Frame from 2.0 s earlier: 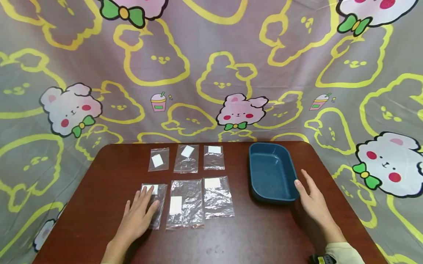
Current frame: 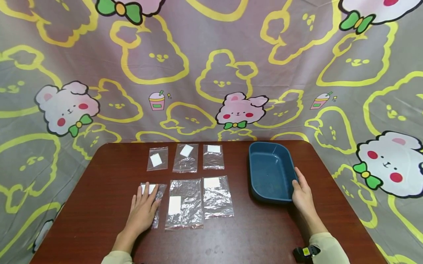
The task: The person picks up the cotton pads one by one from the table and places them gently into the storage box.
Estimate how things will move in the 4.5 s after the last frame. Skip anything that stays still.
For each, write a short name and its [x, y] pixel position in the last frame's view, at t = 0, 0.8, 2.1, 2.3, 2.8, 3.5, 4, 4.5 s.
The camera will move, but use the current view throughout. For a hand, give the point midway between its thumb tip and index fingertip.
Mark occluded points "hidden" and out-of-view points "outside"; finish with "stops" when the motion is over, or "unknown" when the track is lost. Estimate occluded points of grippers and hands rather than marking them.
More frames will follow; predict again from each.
cotton pad in clear plastic bag: [150, 205] [148, 204] [136, 194] [135, 192] [137, 189] [145, 186] [151, 184] [158, 183]
left hand: [157, 193] [154, 192] [139, 180] [138, 178] [140, 175] unknown

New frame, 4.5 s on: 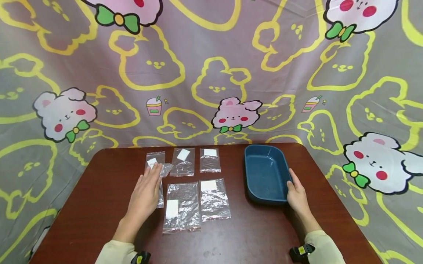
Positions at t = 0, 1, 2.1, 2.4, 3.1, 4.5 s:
cotton pad in clear plastic bag: [155, 186] [168, 182] [181, 181] [186, 180] [196, 179] [217, 180]
left hand: [160, 172] [173, 170] [188, 168] unknown

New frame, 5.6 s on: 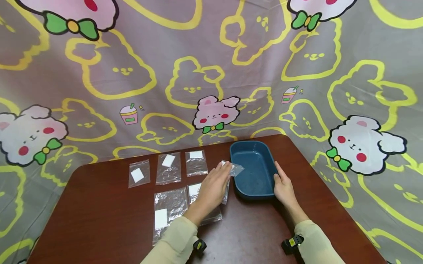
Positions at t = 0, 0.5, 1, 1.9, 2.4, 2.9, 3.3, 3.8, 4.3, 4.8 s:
cotton pad in clear plastic bag: [223, 182] [234, 179] [244, 175] [256, 168] [258, 169] [257, 168] [252, 178] stops
left hand: [231, 171] [242, 168] [251, 164] [264, 158] [265, 158] [265, 157] [265, 156] [262, 158] [247, 157] [236, 159]

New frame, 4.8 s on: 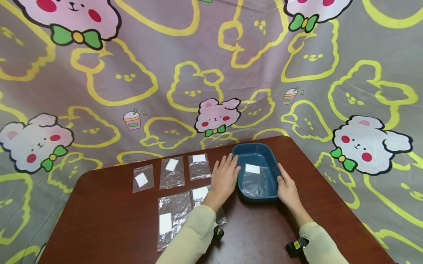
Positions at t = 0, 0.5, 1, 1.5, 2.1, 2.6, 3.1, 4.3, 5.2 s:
left hand: [239, 161] [223, 165] [207, 169] [195, 174] [182, 183] [182, 189] [183, 194] [183, 202] [178, 201]

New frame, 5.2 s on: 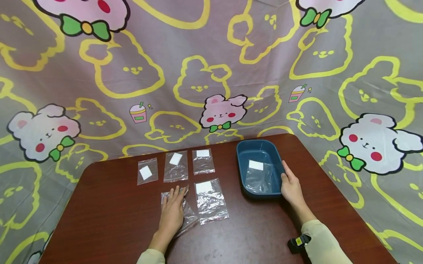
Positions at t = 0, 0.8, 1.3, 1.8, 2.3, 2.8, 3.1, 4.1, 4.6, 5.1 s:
cotton pad in large clear plastic bag: [178, 209] [177, 205] [170, 199] [163, 193] [162, 193] [172, 189] [180, 185] [202, 179] [213, 178] [225, 177]
left hand: [182, 195] [179, 189] [172, 182] [166, 176] [164, 174] [175, 172] [182, 169] [207, 165] [216, 165] [229, 163]

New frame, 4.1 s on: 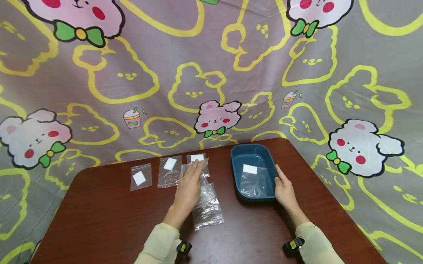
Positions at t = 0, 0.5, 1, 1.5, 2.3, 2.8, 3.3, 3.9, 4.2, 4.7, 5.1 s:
cotton pad in large clear plastic bag: [197, 183] [207, 183] [219, 181] [232, 176] [251, 172] [256, 169] [258, 168] [253, 176] stops
left hand: [201, 170] [211, 169] [223, 167] [237, 163] [258, 159] [264, 157] [265, 155] [264, 157] [263, 157] [251, 158] [235, 160]

